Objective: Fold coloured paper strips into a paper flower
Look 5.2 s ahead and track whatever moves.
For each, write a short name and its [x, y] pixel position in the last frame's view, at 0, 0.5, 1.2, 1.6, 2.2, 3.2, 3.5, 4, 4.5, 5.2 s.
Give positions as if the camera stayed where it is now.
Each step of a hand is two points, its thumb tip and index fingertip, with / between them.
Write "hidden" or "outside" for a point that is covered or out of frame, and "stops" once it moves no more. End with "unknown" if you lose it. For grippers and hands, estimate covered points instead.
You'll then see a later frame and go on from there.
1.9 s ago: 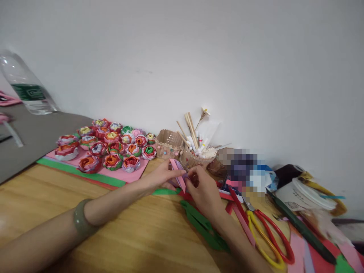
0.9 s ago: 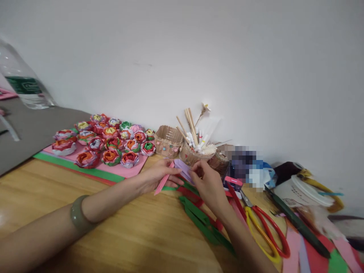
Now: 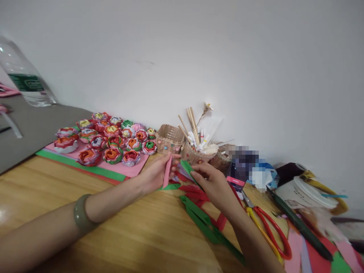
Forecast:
pink folded paper strip: [167, 171] [176, 176] [180, 169] [169, 157] [180, 174] [164, 156] [165, 152] [166, 156] stops
green folded paper strip: [188, 169] [181, 169] [183, 172] [173, 168] [180, 175] [165, 156] [165, 152] [167, 156] stops
left hand: [172, 154]/[180, 156] [176, 155]/[188, 151] [192, 171]/[195, 169] [181, 158]/[186, 158] [192, 174]/[192, 175] [169, 148]/[174, 150] [168, 144]/[175, 148] [169, 147]/[176, 150] [169, 149]/[180, 148] [169, 150]/[179, 149]
right hand: [191, 171]/[186, 175] [180, 173]/[180, 181] [182, 172]/[179, 174] [174, 185]/[181, 159] [177, 195]/[176, 155] [176, 184]/[174, 183] [175, 186]/[172, 182] [203, 199]/[201, 203] [208, 190]/[203, 191] [201, 176]/[202, 181]

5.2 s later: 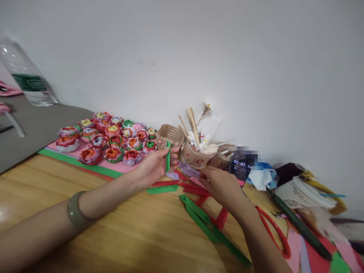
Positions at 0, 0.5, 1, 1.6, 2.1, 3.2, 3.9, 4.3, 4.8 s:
pink folded paper strip: [166, 157] [166, 159] [168, 157] [169, 157] [174, 164] hidden hidden hidden [187, 168]
green folded paper strip: [168, 157] [168, 159] [170, 157] [170, 157] [175, 164] [175, 165] [177, 156] [175, 166] hidden
lilac folded paper strip: [191, 171] [192, 174] [197, 157] [200, 157] [194, 154] [180, 161] [181, 166] [179, 164] [188, 169]
lilac folded paper strip: hidden hidden [194, 161] [194, 161] [183, 195] stops
left hand: [170, 150]/[179, 148] [170, 151]/[178, 149] [171, 150]/[180, 150] [172, 151]/[181, 149] [178, 157]/[188, 156] [182, 162]/[190, 157] [185, 167]/[193, 160] [184, 163]/[191, 164] [194, 180]/[189, 182]
right hand: [201, 176]/[202, 180] [200, 176]/[200, 176] [210, 162]/[208, 160] [211, 163]/[210, 161] [198, 163]/[196, 162] [184, 176]/[177, 169] [184, 174]/[180, 171] [183, 174]/[178, 170] [186, 171]/[185, 169]

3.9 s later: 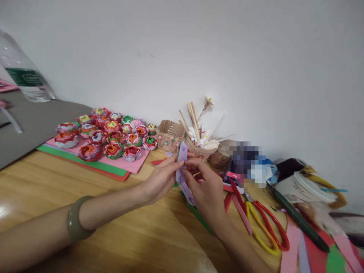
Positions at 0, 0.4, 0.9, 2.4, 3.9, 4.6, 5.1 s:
pink folded paper strip: hidden hidden [187, 163] [171, 158] [175, 163] [177, 161] [180, 166]
green folded paper strip: [178, 152] [176, 161] hidden hidden hidden hidden hidden
lilac folded paper strip: [182, 161] [180, 160] [189, 164] [175, 154] [178, 165] [178, 159] hidden
red folded paper strip: hidden hidden hidden [195, 178] [182, 156] [182, 157] [182, 175]
left hand: [186, 162]/[194, 156] [185, 159]/[192, 159] [195, 175]/[190, 177] [180, 153]/[182, 159] [179, 155]/[188, 152] [185, 162]/[189, 158] [185, 162]/[193, 158]
right hand: [184, 170]/[181, 166] [184, 169]/[178, 166] [187, 167]/[185, 165] [198, 176]/[203, 183] [185, 170]/[182, 172] [182, 175]/[177, 179] [173, 192]/[181, 147]

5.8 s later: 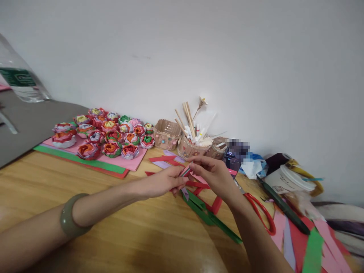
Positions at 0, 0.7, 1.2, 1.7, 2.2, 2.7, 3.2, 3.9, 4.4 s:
pink folded paper strip: [185, 172] [174, 199] [167, 227] [169, 231] [166, 219] stops
red folded paper strip: [187, 174] hidden hidden hidden [163, 234] stops
pink folded paper strip: hidden [198, 178] [198, 178] [198, 178] [195, 173] [171, 162] [151, 151] [158, 155] [164, 159]
green folded paper strip: [160, 185] [160, 185] [160, 185] [160, 185] [160, 185] [160, 185] [160, 185] [163, 166] [168, 164]
left hand: [194, 179]/[185, 183] [174, 202]/[168, 202] [156, 225]/[153, 234] [154, 223]/[154, 226] [163, 190]/[164, 190] [181, 169]/[182, 171] [160, 150]/[161, 152] [168, 163]/[166, 170] [170, 170]/[170, 172]
right hand: [189, 164]/[185, 164] [178, 202]/[175, 205] [173, 233]/[177, 241] [188, 218]/[190, 225] [204, 174]/[202, 177] [174, 175]/[174, 177] [167, 176]/[164, 174] [166, 171]/[166, 175] [170, 168]/[173, 170]

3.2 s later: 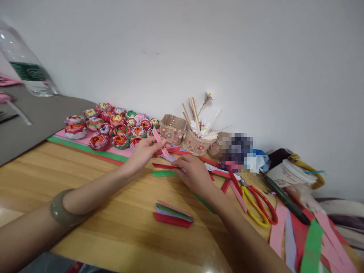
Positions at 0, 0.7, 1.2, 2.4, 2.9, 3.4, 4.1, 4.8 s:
pink folded paper strip: [160, 143] [167, 147] [173, 150] [172, 160] [173, 158] [175, 161] [162, 145] [168, 150]
green folded paper strip: [164, 174] [172, 158] [177, 155] [175, 161] [175, 160] [176, 161] hidden hidden
lilac folded paper strip: [188, 178] [188, 178] [188, 178] [180, 162] [179, 161] [178, 161] [165, 145] [170, 150]
red folded paper strip: [165, 167] [165, 167] [165, 167] [165, 167] [165, 167] [165, 167] [165, 167] [178, 148]
left hand: [170, 141]/[169, 144] [177, 154]/[174, 161] [179, 160]/[179, 163] [178, 157]/[181, 158] [180, 160]/[183, 156] [179, 161]/[184, 155] [167, 141]/[168, 140] [172, 147]/[174, 145]
right hand: [174, 167]/[172, 166] [174, 162]/[174, 165] [178, 159]/[181, 162] [180, 159]/[183, 155] [179, 159]/[182, 157] [178, 158]/[180, 162] [176, 164]/[173, 162] [183, 153]/[181, 154]

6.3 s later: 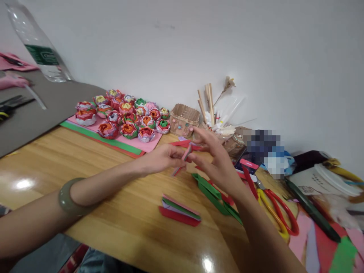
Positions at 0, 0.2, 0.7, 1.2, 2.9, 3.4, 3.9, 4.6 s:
pink folded paper strip: [181, 204] [181, 204] [181, 204] [180, 207] [174, 202] stops
green folded paper strip: [181, 208] [181, 208] [181, 208] [180, 209] [174, 207] stops
pink folded paper strip: [182, 161] [175, 175] [179, 185] [174, 181] stops
red folded paper strip: [184, 161] [176, 177] [179, 187] [174, 185] stops
left hand: [191, 167]/[192, 168] [188, 181]/[188, 178] [172, 182]/[172, 185] [169, 217]/[171, 206] [171, 156]/[175, 159] unknown
right hand: [188, 155]/[189, 130] [190, 175]/[181, 170] [186, 190]/[180, 185] [183, 222]/[182, 204] [216, 174]/[210, 172] [239, 168]/[233, 167] unknown

